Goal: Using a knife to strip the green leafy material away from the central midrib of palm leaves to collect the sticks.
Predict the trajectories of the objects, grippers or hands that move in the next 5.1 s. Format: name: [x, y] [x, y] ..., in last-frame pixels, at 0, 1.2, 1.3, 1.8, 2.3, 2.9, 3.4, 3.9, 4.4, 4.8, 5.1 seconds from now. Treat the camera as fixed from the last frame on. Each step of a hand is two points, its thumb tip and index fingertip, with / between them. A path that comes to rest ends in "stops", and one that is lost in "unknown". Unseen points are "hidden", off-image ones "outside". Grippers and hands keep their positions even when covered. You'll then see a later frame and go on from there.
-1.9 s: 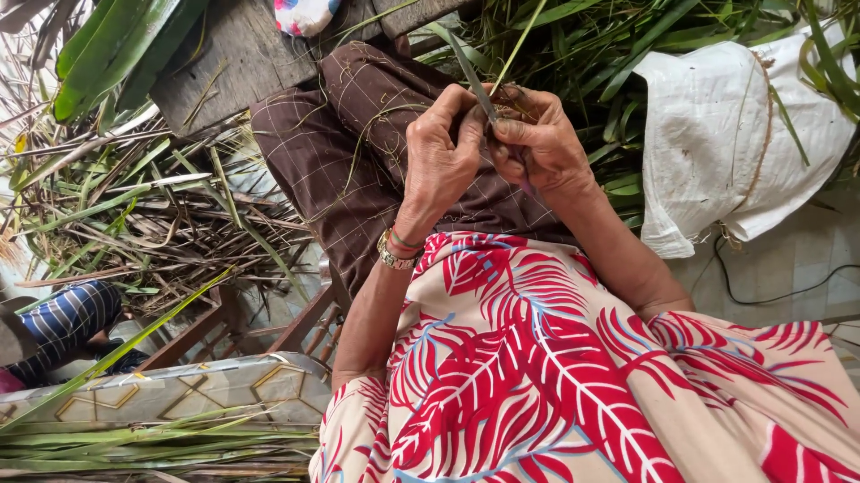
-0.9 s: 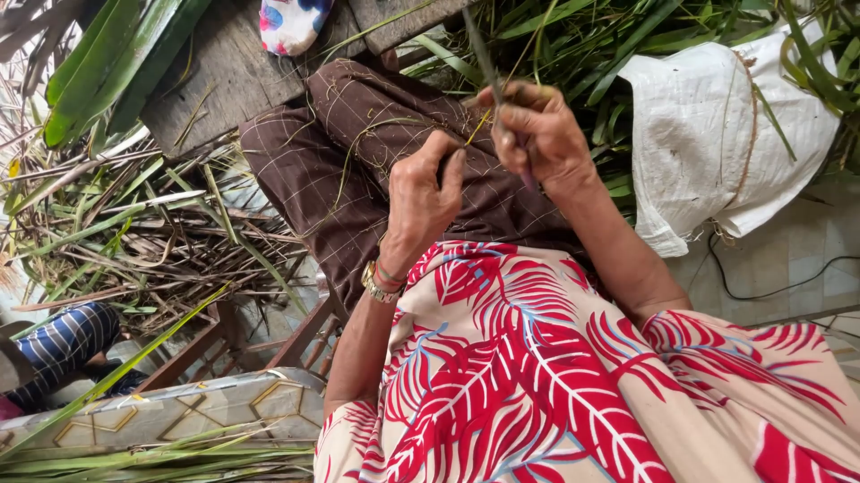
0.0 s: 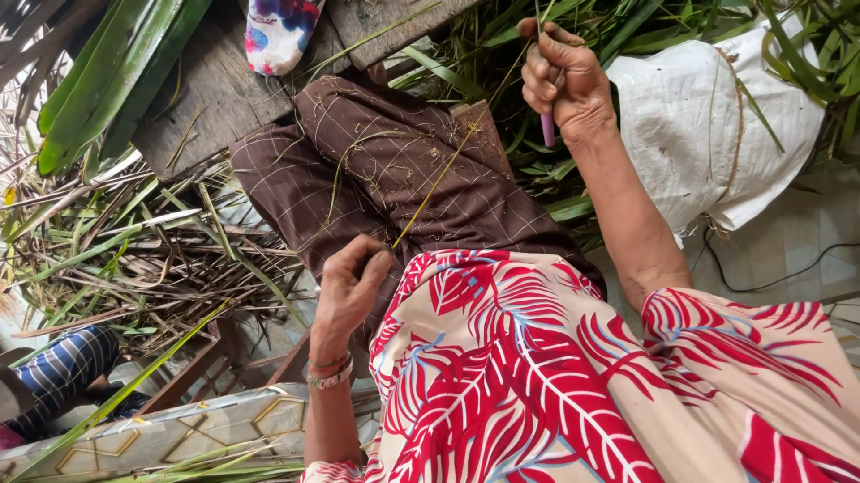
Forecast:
knife with purple handle: [542, 56] [512, 76] [462, 144] [471, 119] [521, 66] [624, 30] [448, 178] [464, 117] [454, 149] [488, 101] [531, 61]
thin yellow-green palm midrib: [486, 107] [394, 120] [429, 141] [465, 109] [461, 123] [440, 153] [345, 133] [407, 136] [469, 107] [466, 110] [482, 104]
left hand: [388, 255]/[389, 268] [363, 222]/[367, 231] [395, 198]/[399, 203] [406, 203]/[404, 215] [376, 250]/[377, 255] [278, 289]/[282, 288] [294, 158]/[290, 157] [455, 233]/[453, 212] [424, 158]/[424, 164] [414, 183]/[423, 196] [423, 196]/[432, 208]
right hand: [539, 36]/[521, 29] [507, 86]/[500, 71] [460, 154]/[450, 126] [468, 121]/[457, 114] [512, 57]/[497, 50] outside [451, 190]/[429, 156] [459, 130]/[441, 108] [452, 154]/[440, 126] [474, 104]/[466, 96] [517, 42]/[522, 49]

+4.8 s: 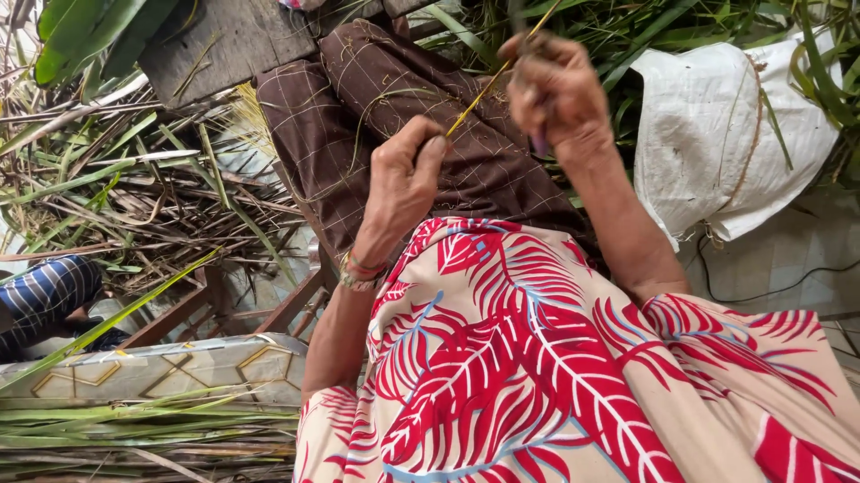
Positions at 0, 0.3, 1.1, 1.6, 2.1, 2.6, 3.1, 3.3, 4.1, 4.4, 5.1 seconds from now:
knife with purple handle: [527, 64] [578, 28] [612, 37] [488, 111] [623, 33] [500, 91] [563, 55] [577, 59] [494, 98] [553, 62] outside
thin yellow-green palm midrib: [504, 70] [521, 65] [496, 32] [510, 54] [490, 64] [471, 119] [471, 139] [455, 162] [470, 118] [472, 122] [378, 86]
left hand: [439, 140]/[446, 155] [447, 155]/[453, 169] [416, 147]/[429, 162] [447, 138]/[460, 147] [417, 162]/[421, 174] [424, 160]/[434, 167] [412, 193]/[427, 196] [407, 195]/[426, 197] [429, 151]/[437, 159] [428, 168]/[426, 176] [275, 117]/[284, 124]
right hand: [513, 65]/[504, 56] [566, 4]/[570, 13] [606, 57]/[608, 33] [484, 121]/[483, 94] [615, 11]/[613, 9] [500, 98]/[483, 95] [552, 44]/[542, 41] [583, 25]/[583, 29] [490, 112]/[472, 105] [552, 47]/[537, 44] outside

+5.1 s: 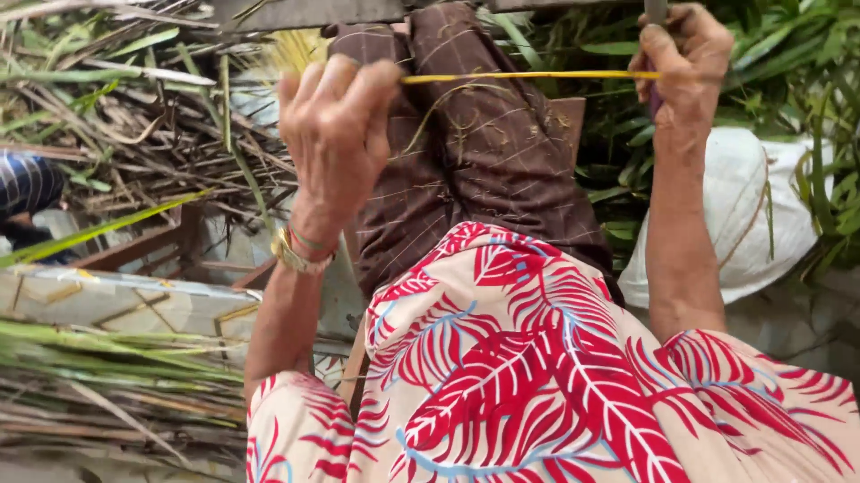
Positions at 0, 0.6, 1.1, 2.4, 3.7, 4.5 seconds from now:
knife with purple handle: [656, 34] outside hidden outside [598, 46] [552, 139]
thin yellow-green palm midrib: [470, 76] [299, 176] hidden hidden hidden hidden
green palm leaf with midrib: hidden hidden hidden outside outside [621, 9]
left hand: [385, 75]/[388, 85] [244, 153]/[241, 151] [263, 182]/[271, 169] outside [324, 52]/[328, 42] [493, 67]/[488, 71]
right hand: [650, 22]/[650, 28] outside outside outside [595, 68]/[589, 63] [546, 148]/[549, 164]

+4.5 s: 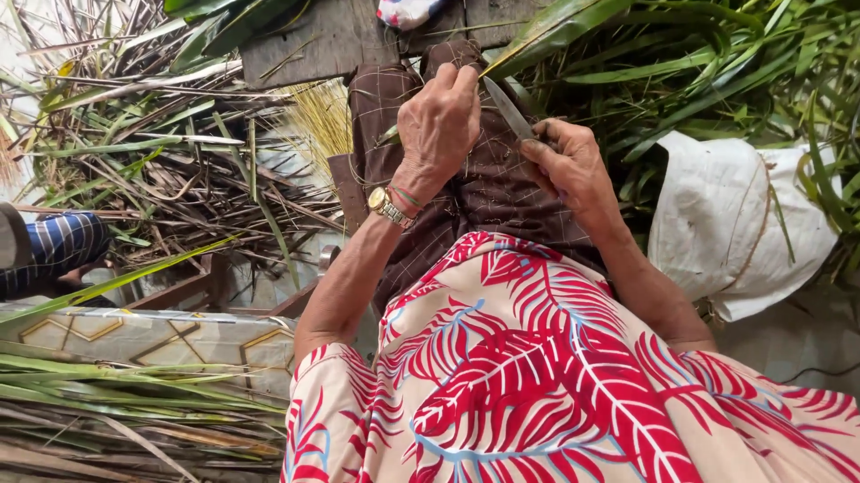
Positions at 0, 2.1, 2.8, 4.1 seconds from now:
knife with purple handle: [527, 134] hidden [636, 76] [584, 119]
green palm leaf with midrib: [571, 19] [522, 1] [623, 31] [633, 60]
left hand: [469, 83]/[465, 85] [478, 23]/[480, 16] [599, 53]/[599, 51] [558, 113]/[570, 101]

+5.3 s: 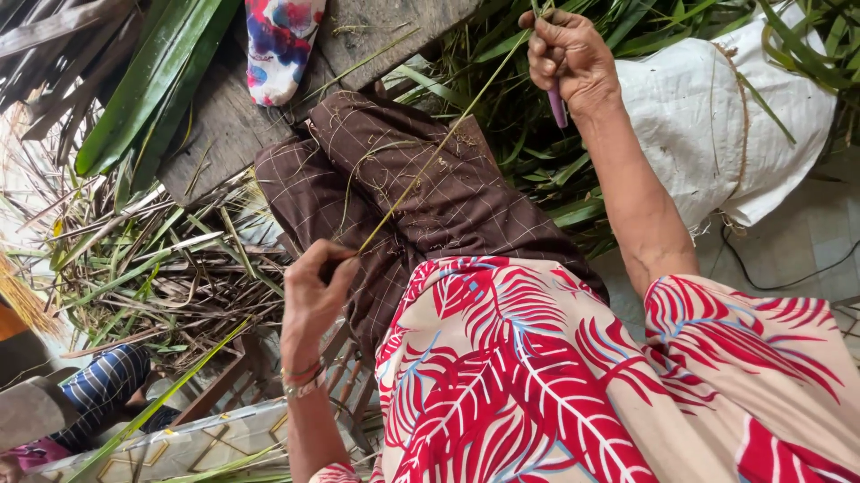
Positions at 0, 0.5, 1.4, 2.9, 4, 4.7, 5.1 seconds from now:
knife with purple handle: [546, 43] [575, 19] [628, 5] [482, 99] [543, 53] [558, 43] [567, 37]
green palm leaf with midrib: [464, 118] [444, 124] [411, 116] [457, 99] [424, 147] [373, 214] [357, 176]
left hand: [352, 264]/[351, 262] [288, 323]/[288, 320] [257, 240]/[253, 238] [420, 163]/[423, 165] [289, 330]/[279, 329] [183, 399]/[178, 398] [182, 290]/[158, 302]
right hand: [533, 23]/[522, 24] outside/[579, 5] outside [472, 81]/[463, 82] [541, 27]/[551, 34] unknown

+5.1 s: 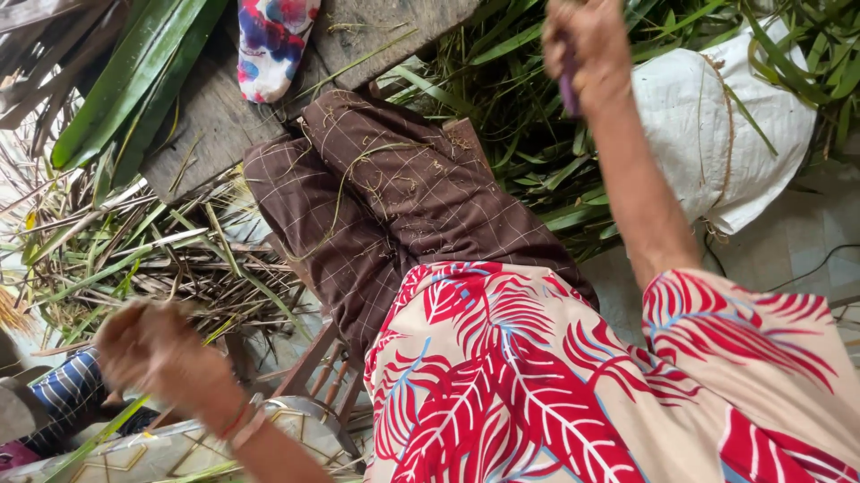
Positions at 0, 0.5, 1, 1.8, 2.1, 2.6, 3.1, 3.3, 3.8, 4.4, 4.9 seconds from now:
knife with purple handle: [563, 47] [437, 130] [484, 106] [501, 107] [558, 91] [473, 129] [460, 153] [449, 169] [503, 104] [465, 133] [440, 152]
green palm leaf with midrib: [349, 181] [407, 147] [421, 153] [463, 140] [445, 127] [459, 122] [458, 117] [467, 118] [464, 147] [413, 144] [417, 176]
left hand: [165, 297]/[139, 310] [398, 172]/[392, 165] [400, 174]/[407, 187] [417, 207]/[425, 219] [398, 205]/[410, 216] [427, 189]/[435, 202] [426, 188]/[437, 203] [433, 187]/[442, 201] [415, 221]/[423, 237] [404, 183]/[403, 190] [401, 197]/[401, 205]
right hand: [552, 8]/[541, 6] [434, 139]/[422, 125] [471, 114]/[459, 101] [490, 95]/[483, 99] [545, 77]/[535, 71] [467, 134]/[452, 124] [458, 160]/[439, 137] [444, 175]/[429, 168] [491, 95]/[486, 100] [449, 146]/[436, 121] [437, 155]/[421, 152]

